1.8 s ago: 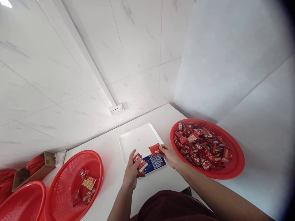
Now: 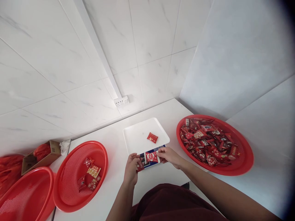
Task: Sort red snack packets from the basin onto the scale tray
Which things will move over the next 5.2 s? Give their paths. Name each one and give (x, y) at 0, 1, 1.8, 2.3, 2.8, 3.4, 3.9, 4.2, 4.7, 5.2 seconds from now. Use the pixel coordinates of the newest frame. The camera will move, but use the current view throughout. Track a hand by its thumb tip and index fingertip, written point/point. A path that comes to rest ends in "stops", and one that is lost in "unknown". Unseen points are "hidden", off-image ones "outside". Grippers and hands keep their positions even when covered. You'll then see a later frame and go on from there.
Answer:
red and white square snack packet: (151, 157) (144, 139) stops
dark red snack packet: (140, 166) (153, 157) (149, 155) (142, 148) (136, 143) stops
red snack packet with white floral pattern: hidden hidden hidden hidden hidden (187, 156) (180, 154) (171, 148) (168, 151) (168, 152)
red snack packet with round logo: hidden hidden hidden hidden hidden (183, 143) (183, 143) (183, 159) (179, 160) (180, 152)
left hand: (141, 158)/(137, 155) (150, 155)/(153, 155) (147, 153)/(146, 153) unknown
right hand: (155, 153)/(158, 156) (155, 150)/(156, 154) (159, 159)/(158, 160) (202, 150)/(204, 143) unknown

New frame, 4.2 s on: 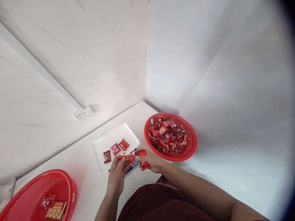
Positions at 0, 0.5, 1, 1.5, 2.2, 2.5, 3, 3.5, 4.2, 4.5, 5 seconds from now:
red snack packet with white floral pattern: (129, 158) (129, 161) (130, 161) (129, 161) (129, 163) (131, 167) (126, 168) (120, 164) (112, 160) stops
red snack packet with round logo: (144, 163) (141, 165) (140, 157) (140, 170) (141, 171) (141, 162) (143, 166) (143, 162) (141, 164) (142, 166) (140, 164)
left hand: (125, 157)/(123, 157) (123, 160)/(126, 159) (121, 164)/(123, 160) (123, 168)/(121, 160) (117, 166)/(121, 166) (118, 167)/(121, 166) (119, 168)/(117, 167) unknown
right hand: (136, 158)/(137, 152) (131, 159)/(133, 159) (131, 160)/(131, 159) (127, 165)/(132, 164) (130, 166)/(132, 165) (134, 164)/(130, 165) (134, 160)/(135, 154) (136, 157)/(136, 154) (132, 163)/(127, 149) (130, 164)/(126, 150) (129, 161)/(127, 161)

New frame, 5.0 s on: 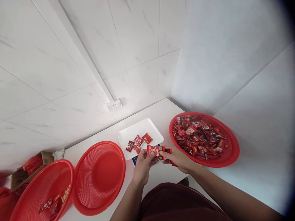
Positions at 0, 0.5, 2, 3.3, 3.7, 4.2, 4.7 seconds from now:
long red snack packet with white lettering: (156, 152) (155, 158) (141, 145) stops
red snack packet with round logo: (169, 157) (165, 160) (156, 168) (141, 134) stops
left hand: (153, 151)/(152, 149) (153, 154)/(153, 155) (155, 170)/(154, 172) (139, 175)/(139, 177) (132, 158)/(134, 156) (133, 150)/(139, 145) (133, 150)/(137, 147)
right hand: (159, 151)/(156, 151) (159, 157)/(158, 158) (158, 164)/(158, 167) (171, 145)/(171, 138) (176, 146)/(175, 140) stops

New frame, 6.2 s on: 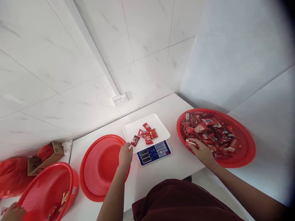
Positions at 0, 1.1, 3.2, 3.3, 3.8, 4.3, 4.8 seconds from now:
orange-red square snack packet: (153, 133) (153, 133) (153, 133) (153, 133) (154, 131) (139, 131) (134, 141)
dark red snack packet: (135, 141) (136, 140) (100, 170) stops
red snack packet with round logo: (147, 127) (147, 127) (147, 127) (147, 127) (149, 125) (140, 126) (128, 139)
red snack packet with pale stripe: (192, 143) (193, 142) (193, 143) (191, 143) (194, 143) (195, 141) (199, 141)
left hand: (132, 146)/(133, 145) (134, 144)/(134, 137) (120, 150)/(118, 147) (126, 147)/(124, 144) (157, 134)/(153, 127) (141, 131)/(139, 131) (131, 148)/(126, 144)
right hand: (189, 143)/(187, 140) (191, 142)/(190, 139) (191, 143)/(190, 140) (191, 142)/(190, 140) (192, 142)/(190, 140) (194, 141)/(191, 138) (199, 142)/(195, 139)

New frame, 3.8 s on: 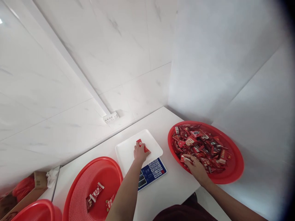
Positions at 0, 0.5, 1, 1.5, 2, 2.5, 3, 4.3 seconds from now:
orange-red square snack packet: (146, 149) (129, 152) (121, 167) (113, 184) (104, 202) stops
red snack packet with round logo: (140, 143) (128, 147) (116, 163) (104, 179) stops
red and cream snack packet: hidden hidden (192, 140) (192, 139) (179, 172) (166, 167) (165, 168) (164, 170)
left hand: (149, 152)/(145, 145) (132, 151)/(130, 152) (123, 173)/(118, 167) (150, 167)/(148, 162) (174, 165)/(173, 163) (159, 164)/(160, 164) (158, 165)/(159, 166) (161, 171)/(164, 172)
right hand: (183, 158)/(182, 155) (185, 157)/(182, 154) (189, 158)/(186, 155) (193, 139)/(193, 142) (174, 162)/(178, 168) (170, 169)/(171, 173) (169, 169)/(169, 169) (167, 166)/(169, 171)

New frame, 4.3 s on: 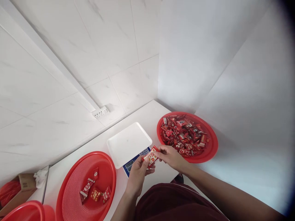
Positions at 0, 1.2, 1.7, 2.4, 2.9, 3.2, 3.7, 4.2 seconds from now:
red and cream snack packet: (152, 156) (128, 145) stops
white snack packet with red edges: hidden hidden (175, 142) (175, 142) (175, 142) (175, 142) (175, 146) (158, 154)
left hand: (148, 157)/(151, 158) (133, 159)/(130, 157) (140, 156)/(137, 154) (138, 158)/(137, 158) (141, 158)/(140, 157) (145, 157)/(145, 155) (145, 158)/(145, 156) (150, 150)/(154, 150)
right hand: (153, 152)/(156, 157) (179, 148)/(176, 144) (172, 149)/(173, 135) (181, 135)/(180, 131) (185, 130)/(183, 129) (183, 133)/(184, 131) (177, 146)/(175, 144) (161, 151)/(162, 152)

